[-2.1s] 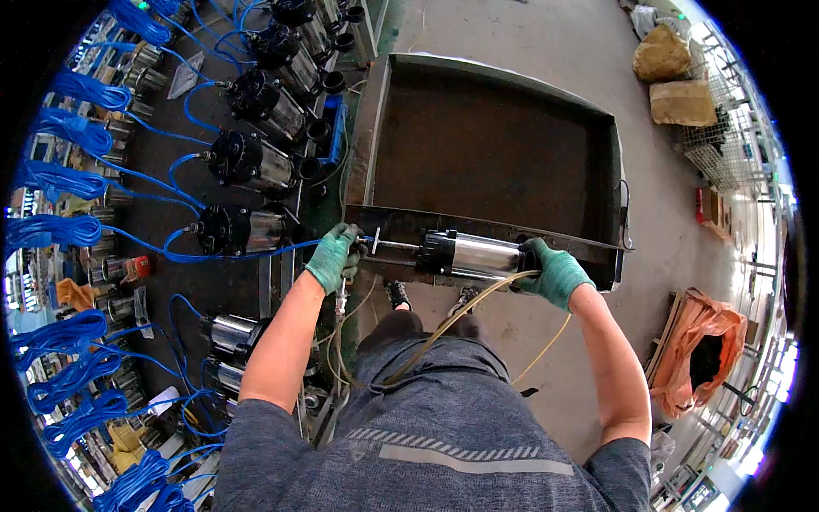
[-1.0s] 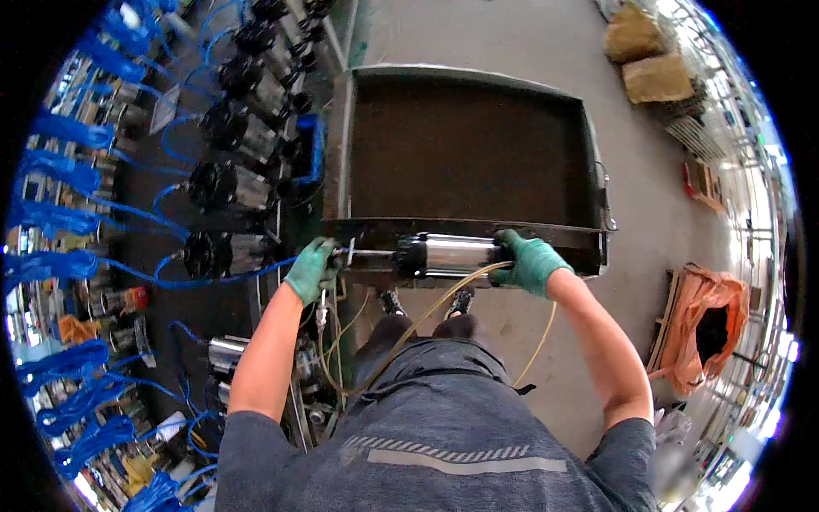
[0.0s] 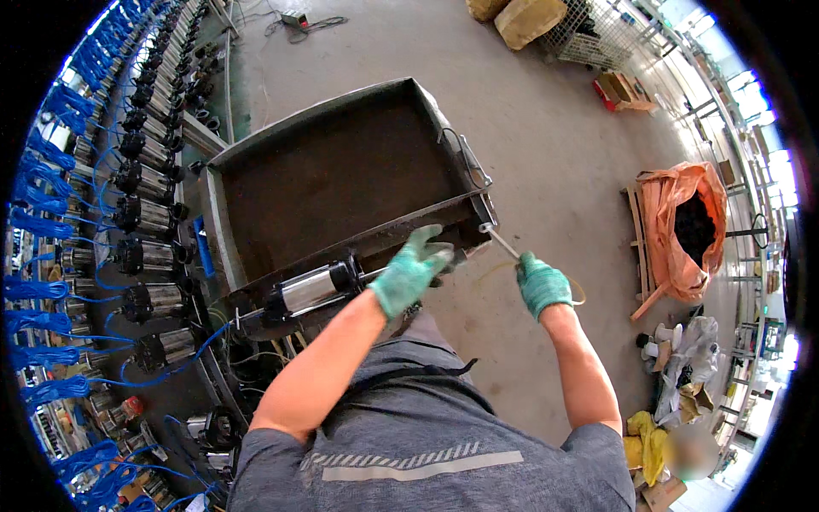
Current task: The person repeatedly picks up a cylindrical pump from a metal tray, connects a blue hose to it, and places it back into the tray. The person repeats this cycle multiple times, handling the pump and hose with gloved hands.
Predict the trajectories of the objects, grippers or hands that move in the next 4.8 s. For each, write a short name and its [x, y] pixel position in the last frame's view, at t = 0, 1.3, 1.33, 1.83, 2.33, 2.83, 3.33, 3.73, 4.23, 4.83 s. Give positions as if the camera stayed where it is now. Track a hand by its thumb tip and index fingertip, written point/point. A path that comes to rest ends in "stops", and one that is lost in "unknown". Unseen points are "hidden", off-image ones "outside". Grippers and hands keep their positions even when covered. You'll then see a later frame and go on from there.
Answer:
steel and black pump with blue cable: [311, 289] [293, 294] [290, 293] [289, 214] [298, 213] [286, 215] [301, 212] [311, 213] stops
yellowish air hose with metal nozzle: [504, 244] [476, 245] stops
metal T-handle air fitting: [243, 319] [243, 319] [243, 319] [256, 231] [268, 238] [256, 243] [262, 236] stops
left hand: [447, 252]/[440, 232] [236, 347]/[236, 346] [233, 350]/[233, 349] [248, 283]/[248, 272] [253, 267]/[253, 266] [253, 267]/[253, 270] [249, 265]/[247, 269] stops
right hand: [520, 268]/[528, 266] [344, 273]/[348, 265] [347, 268]/[351, 260] [359, 186]/[363, 174] [349, 195]/[349, 182] [341, 201]/[341, 190] [430, 184]/[440, 186] stops

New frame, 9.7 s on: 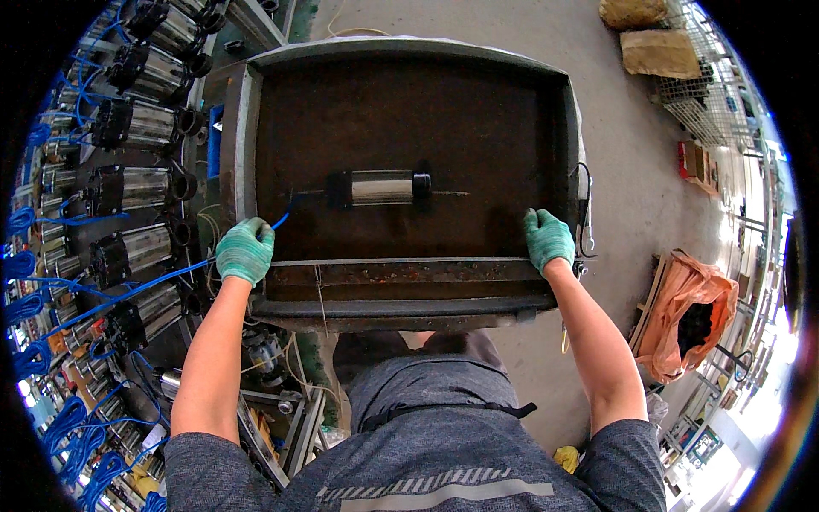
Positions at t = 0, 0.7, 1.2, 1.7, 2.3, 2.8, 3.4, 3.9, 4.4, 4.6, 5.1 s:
steel and black pump with blue cable: [381, 188] [380, 187] [377, 189] [370, 191] [373, 193] [358, 280] [353, 340] [357, 330] [368, 305] stops
metal T-handle air fitting: [302, 193] [302, 193] [302, 193] [295, 195] [301, 201] [231, 261] [254, 318] [255, 320] [258, 317] [272, 306] [281, 292]
left hand: [266, 226]/[263, 227] [266, 226]/[263, 227] [271, 224]/[267, 227] [276, 222]/[273, 226] [263, 213]/[262, 211] [139, 287]/[143, 273] [201, 369]/[190, 354] [178, 394]/[169, 390] [256, 320]/[243, 289] [268, 302]/[270, 280] [273, 267]/[279, 269]
right hand: [530, 211]/[535, 222] [531, 210]/[536, 221] [535, 210]/[542, 219] [427, 181]/[444, 168] [433, 180]/[451, 153] [475, 231]/[471, 224] [423, 305]/[427, 291] [416, 300]/[420, 287] [417, 302]/[423, 287] stops

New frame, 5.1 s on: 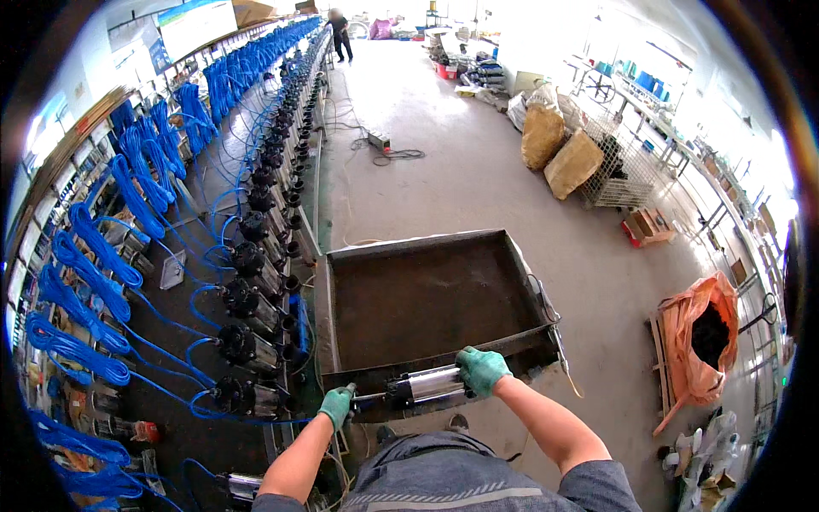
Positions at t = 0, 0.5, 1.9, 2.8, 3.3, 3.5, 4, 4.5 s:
metal T-handle air fitting: [362, 398] [362, 399] [364, 398] [321, 392] [333, 384] stops
left hand: [353, 386]/[354, 393] [355, 387]/[359, 392] [357, 399]/[355, 391] [316, 380]/[323, 394] [358, 424]/[341, 401] [388, 419]/[372, 384] [411, 405]/[393, 370] [414, 405]/[391, 370]
right hand: [459, 373]/[460, 363] [462, 372]/[461, 362] [464, 366]/[463, 361] [463, 365]/[462, 361] [459, 367]/[460, 358] [480, 347]/[482, 341] [497, 378]/[495, 375] [484, 370]/[490, 382]

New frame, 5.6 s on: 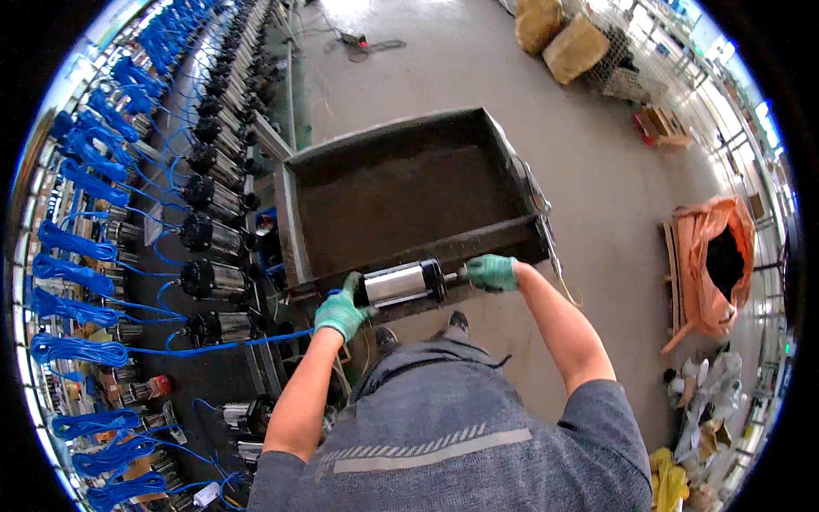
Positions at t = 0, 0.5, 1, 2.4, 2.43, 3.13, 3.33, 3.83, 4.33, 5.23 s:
steel and black pump with blue cable: [395, 284] [394, 284] [396, 283] [466, 263] [466, 263] [393, 286] [443, 267] [459, 263] [413, 276] [225, 377]
left hand: [374, 312]/[354, 273] [374, 312]/[352, 273] [369, 305]/[351, 273] [389, 298]/[389, 270] [387, 297]/[387, 270] [283, 321]/[281, 301] [336, 316]/[338, 294] [355, 319]/[347, 299] [262, 339]/[271, 347] [177, 380]/[185, 384]
right hand: [460, 277]/[464, 283] [464, 284]/[458, 280] [475, 264]/[471, 260] [498, 257]/[501, 248] [496, 257]/[499, 248] [445, 262]/[448, 251] [480, 256]/[478, 247] [482, 259]/[481, 247] [477, 258]/[463, 241] [235, 369]/[238, 359]

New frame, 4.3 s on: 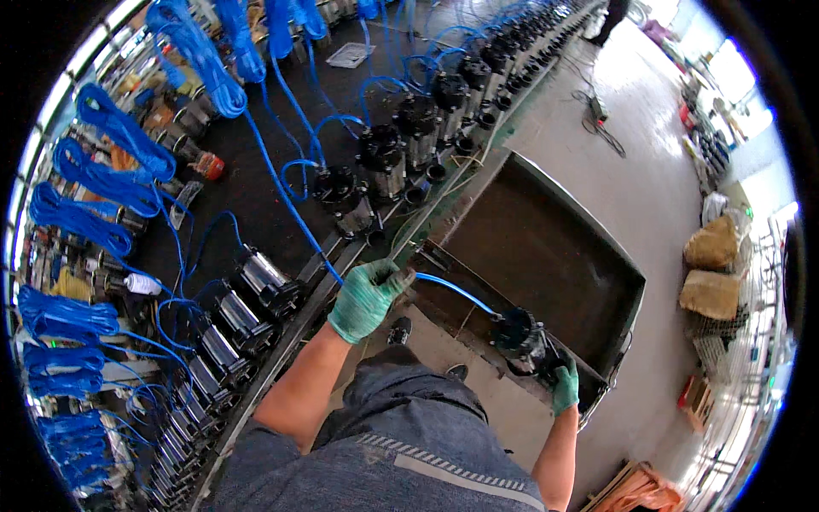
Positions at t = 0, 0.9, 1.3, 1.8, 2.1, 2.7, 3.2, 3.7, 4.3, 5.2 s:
steel and black pump with blue cable: [526, 343] [294, 234] [297, 241] stops
steel and black pump with blue cable: [346, 202] [346, 202] [346, 202] [357, 204] [414, 271] [500, 336] [497, 331] [484, 322] [494, 327] [497, 328]
left hand: [415, 275]/[408, 285] [249, 187]/[249, 196] [283, 200]/[279, 197] [344, 169]/[358, 188] [369, 214]/[380, 253] [451, 280]/[446, 292] [454, 299]/[443, 294] [463, 329]/[455, 292] [467, 333]/[482, 316] [478, 318]/[480, 312]
right hand: [555, 370]/[557, 350] [316, 242]/[324, 235] [386, 271]/[381, 270] [488, 324]/[480, 318] [468, 316]/[470, 302] [540, 357]/[543, 349] [539, 351]/[551, 342] [562, 421]/[571, 421] [549, 415]/[555, 410] [540, 413]/[543, 408]

